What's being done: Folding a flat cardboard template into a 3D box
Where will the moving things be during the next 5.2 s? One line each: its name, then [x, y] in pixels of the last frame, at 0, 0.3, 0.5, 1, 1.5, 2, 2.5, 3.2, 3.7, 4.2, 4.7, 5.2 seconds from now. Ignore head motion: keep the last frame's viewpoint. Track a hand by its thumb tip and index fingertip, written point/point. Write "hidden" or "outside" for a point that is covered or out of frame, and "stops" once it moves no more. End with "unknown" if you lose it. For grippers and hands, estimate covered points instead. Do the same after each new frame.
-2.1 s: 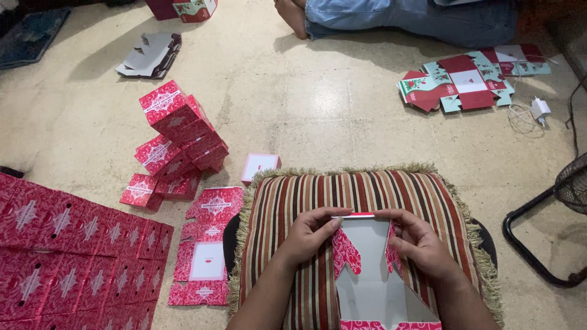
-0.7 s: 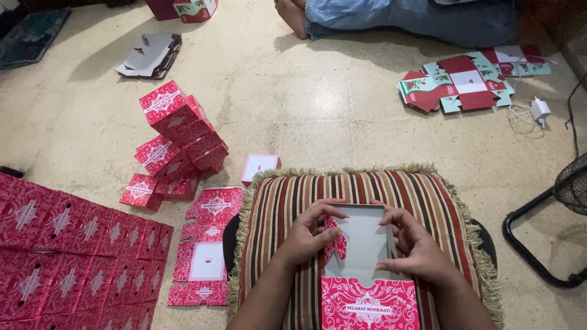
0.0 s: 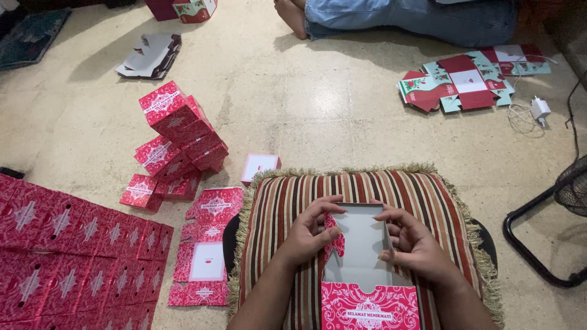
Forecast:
pink patterned cardboard box: [365, 270] [365, 271] [365, 270] [368, 266] [369, 262] [368, 254] [376, 235] [352, 215] [352, 212] [352, 213] [366, 160] [370, 169]
left hand: [339, 229]/[343, 214] [339, 228]/[341, 210] [340, 227]/[340, 209] [336, 234]/[339, 208] [340, 231]/[337, 205] [334, 236]/[328, 187] [320, 275]/[335, 208] [329, 245]/[328, 194] [323, 232]/[324, 206] [327, 224]/[325, 203] [345, 178]/[333, 150] [315, 150]/[313, 153]
right hand: [380, 255]/[379, 221] [380, 255]/[379, 220] [380, 254]/[379, 219] [386, 244]/[385, 209] [391, 235]/[393, 207] [394, 231]/[399, 202] [408, 219]/[417, 192] [393, 236]/[407, 192] [387, 235]/[396, 201] [387, 246]/[399, 208] [370, 202]/[392, 159] [374, 207]/[391, 161]

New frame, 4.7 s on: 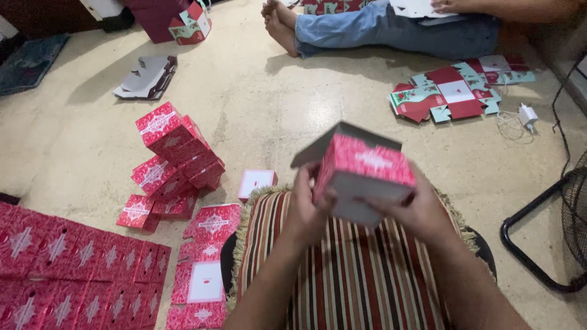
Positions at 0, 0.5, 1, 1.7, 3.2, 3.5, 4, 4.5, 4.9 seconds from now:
pink patterned cardboard box: [358, 174] [363, 182] [370, 192] [366, 197] [369, 198] [370, 197] [373, 196] [356, 190] [334, 223]
left hand: [337, 193]/[325, 165] [309, 166]/[307, 169] [331, 194]/[328, 167] [335, 193]/[315, 174] [332, 178]/[329, 165] [345, 199]/[327, 165] [349, 197]/[332, 162] [346, 235]/[338, 173] [315, 238]/[316, 216]
right hand: [363, 215]/[383, 172] [369, 219]/[383, 173] [380, 222]/[395, 173] [390, 223]/[388, 177] [388, 202]/[385, 180] [400, 195]/[393, 176] [400, 191]/[393, 179] [396, 250]/[393, 175] [382, 234]/[380, 187]

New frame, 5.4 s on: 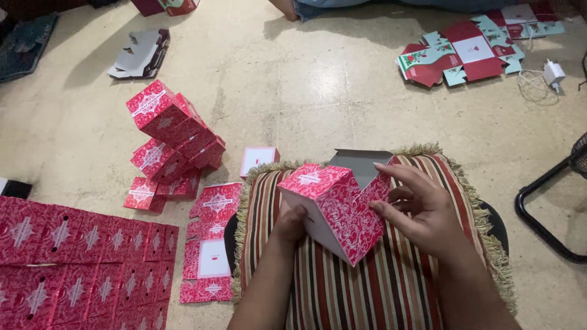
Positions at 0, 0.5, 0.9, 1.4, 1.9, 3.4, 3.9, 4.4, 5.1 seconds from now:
pink patterned cardboard box: [336, 205] [334, 206] [336, 202] [367, 206] [366, 208] [365, 208] [370, 204] [376, 197] [368, 201]
left hand: [316, 216]/[315, 183] [310, 215]/[310, 181] [329, 226]/[316, 184] [311, 214]/[313, 178] [329, 219]/[319, 190] [337, 263]/[316, 177] [318, 224]/[316, 177] [333, 234]/[314, 172] [329, 241]/[322, 196]
right hand: [376, 206]/[377, 167] [375, 229]/[375, 172] [362, 252]/[372, 170] [386, 225]/[387, 184] [396, 216]/[390, 180] [391, 219]/[387, 182] [380, 205]/[395, 184] [406, 201]/[404, 166] [389, 209]/[392, 176]

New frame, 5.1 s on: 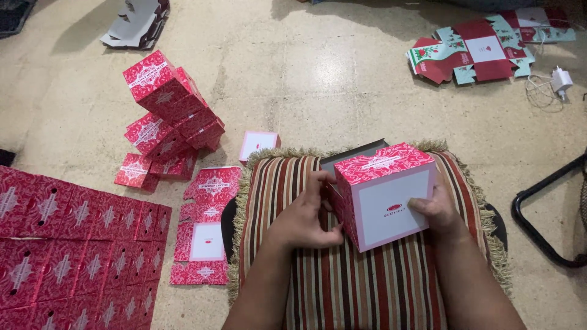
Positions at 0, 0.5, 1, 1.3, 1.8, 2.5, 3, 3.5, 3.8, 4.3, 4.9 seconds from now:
pink patterned cardboard box: [380, 193] [381, 195] [378, 194] [379, 194] [384, 191] [382, 189] [381, 210] [385, 222] [384, 224] [367, 201] [186, 136]
left hand: [338, 231]/[335, 185] [332, 226]/[336, 174] [339, 218]/[336, 163] [329, 226]/[333, 164] [340, 240]/[331, 154] [354, 246]/[322, 153] [357, 258]/[339, 178] [354, 265]/[344, 198] [356, 263]/[340, 191] [358, 250]/[329, 189] [205, 152]/[150, 139]
right hand: [398, 203]/[404, 170] [403, 208]/[410, 168] [399, 211]/[399, 167] [399, 213]/[401, 172] [398, 206]/[404, 171] [403, 213]/[409, 150] [421, 267]/[411, 163] [422, 267]/[416, 193] [415, 262]/[439, 195] [422, 259]/[411, 164] [406, 174]/[395, 157]

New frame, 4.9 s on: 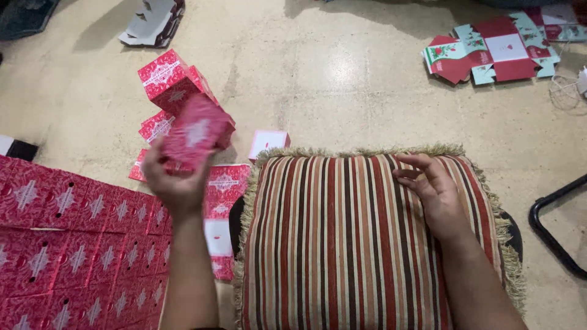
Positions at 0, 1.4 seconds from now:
pink patterned cardboard box: [195, 135] [147, 131]
left hand: [214, 151]/[161, 137] [162, 152]/[133, 138]
right hand: [416, 178]/[405, 160] [396, 186]/[389, 166]

